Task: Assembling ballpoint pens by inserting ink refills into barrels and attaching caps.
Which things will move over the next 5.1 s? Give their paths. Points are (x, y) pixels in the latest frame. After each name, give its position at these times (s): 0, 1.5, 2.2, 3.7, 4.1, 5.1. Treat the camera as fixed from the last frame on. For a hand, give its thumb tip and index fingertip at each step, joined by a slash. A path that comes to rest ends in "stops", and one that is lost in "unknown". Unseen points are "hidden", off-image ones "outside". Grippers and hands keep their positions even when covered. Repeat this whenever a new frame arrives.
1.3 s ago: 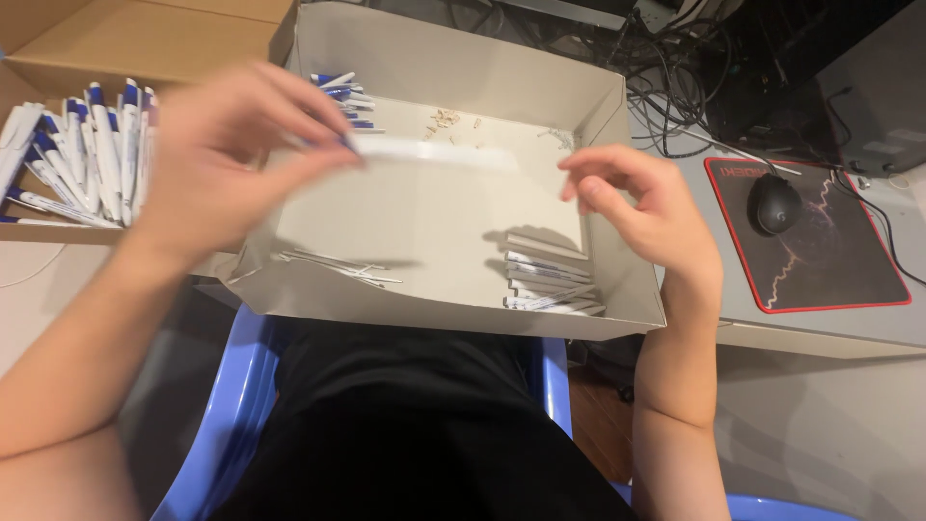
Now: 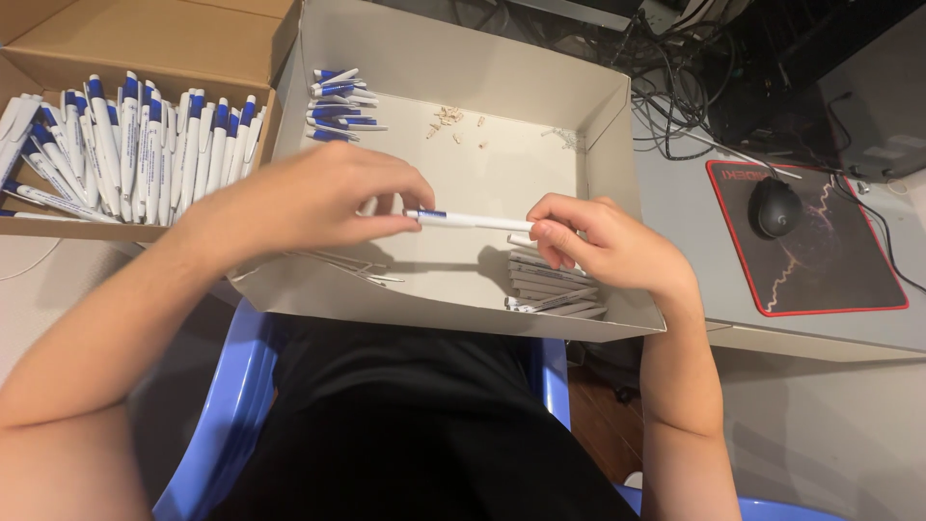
blue pen cap with white clip: (428, 217) (439, 218) (444, 231) (429, 214) (431, 225) (423, 215)
left hand: (415, 223)/(425, 211) (435, 231)/(445, 217) (437, 227)/(424, 248) (425, 222)/(436, 217) (427, 231)/(429, 229) (418, 219)/(424, 215)
right hand: (540, 226)/(533, 249) (539, 216)/(528, 247) (531, 224)/(551, 260) (533, 233)/(528, 255) (536, 235)/(530, 260) (535, 240)/(526, 239)

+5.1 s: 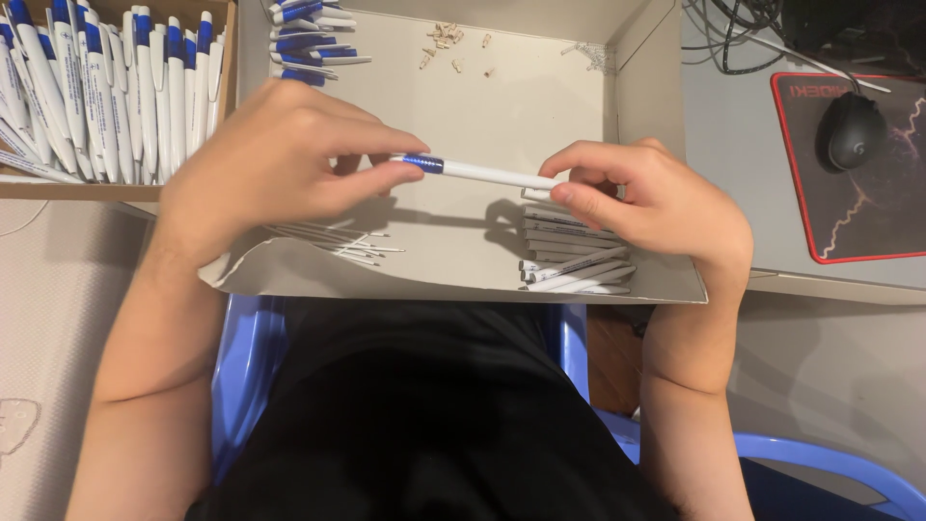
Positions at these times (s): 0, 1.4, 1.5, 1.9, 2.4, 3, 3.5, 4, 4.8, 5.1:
left hand: (415, 170)/(422, 163) (403, 159)/(409, 155) (403, 159)/(410, 155) (405, 161)/(412, 156) (403, 160)/(413, 157) (403, 161)/(413, 156) (404, 162)/(413, 157) (405, 162)/(412, 159) (404, 161)/(406, 162) (399, 151)/(382, 187)

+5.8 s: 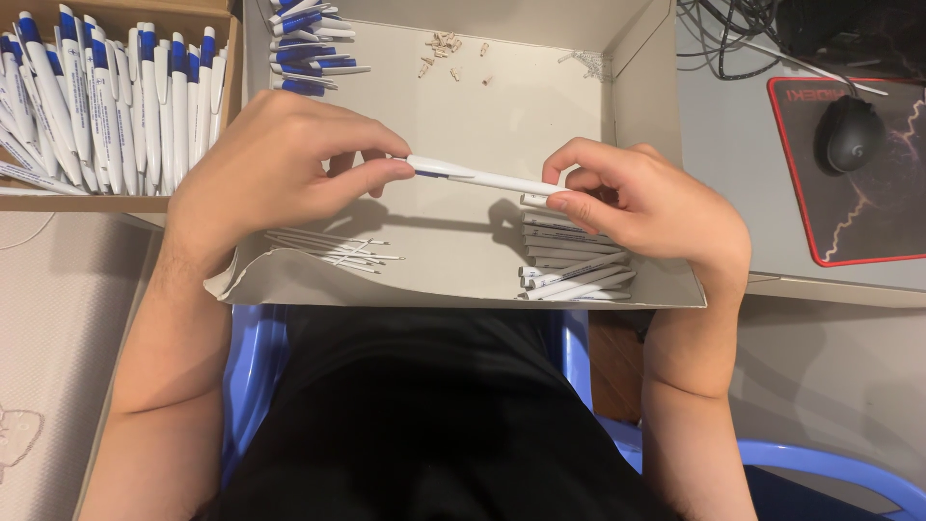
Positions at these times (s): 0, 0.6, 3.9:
white pen barrel: (508, 182) (506, 183) (506, 208)
left hand: (406, 169)/(401, 170) (385, 152)/(348, 206) (362, 137)/(300, 179)

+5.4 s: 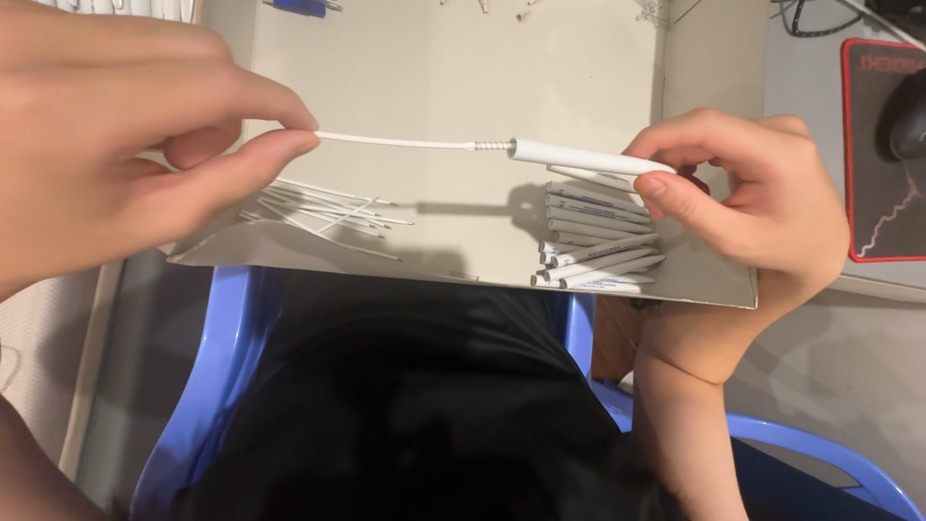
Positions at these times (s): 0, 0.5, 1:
white pen barrel: (590, 159) (621, 179) (611, 254)
right hand: (643, 168)/(638, 167) (683, 184)/(662, 167) (668, 245)/(682, 256)

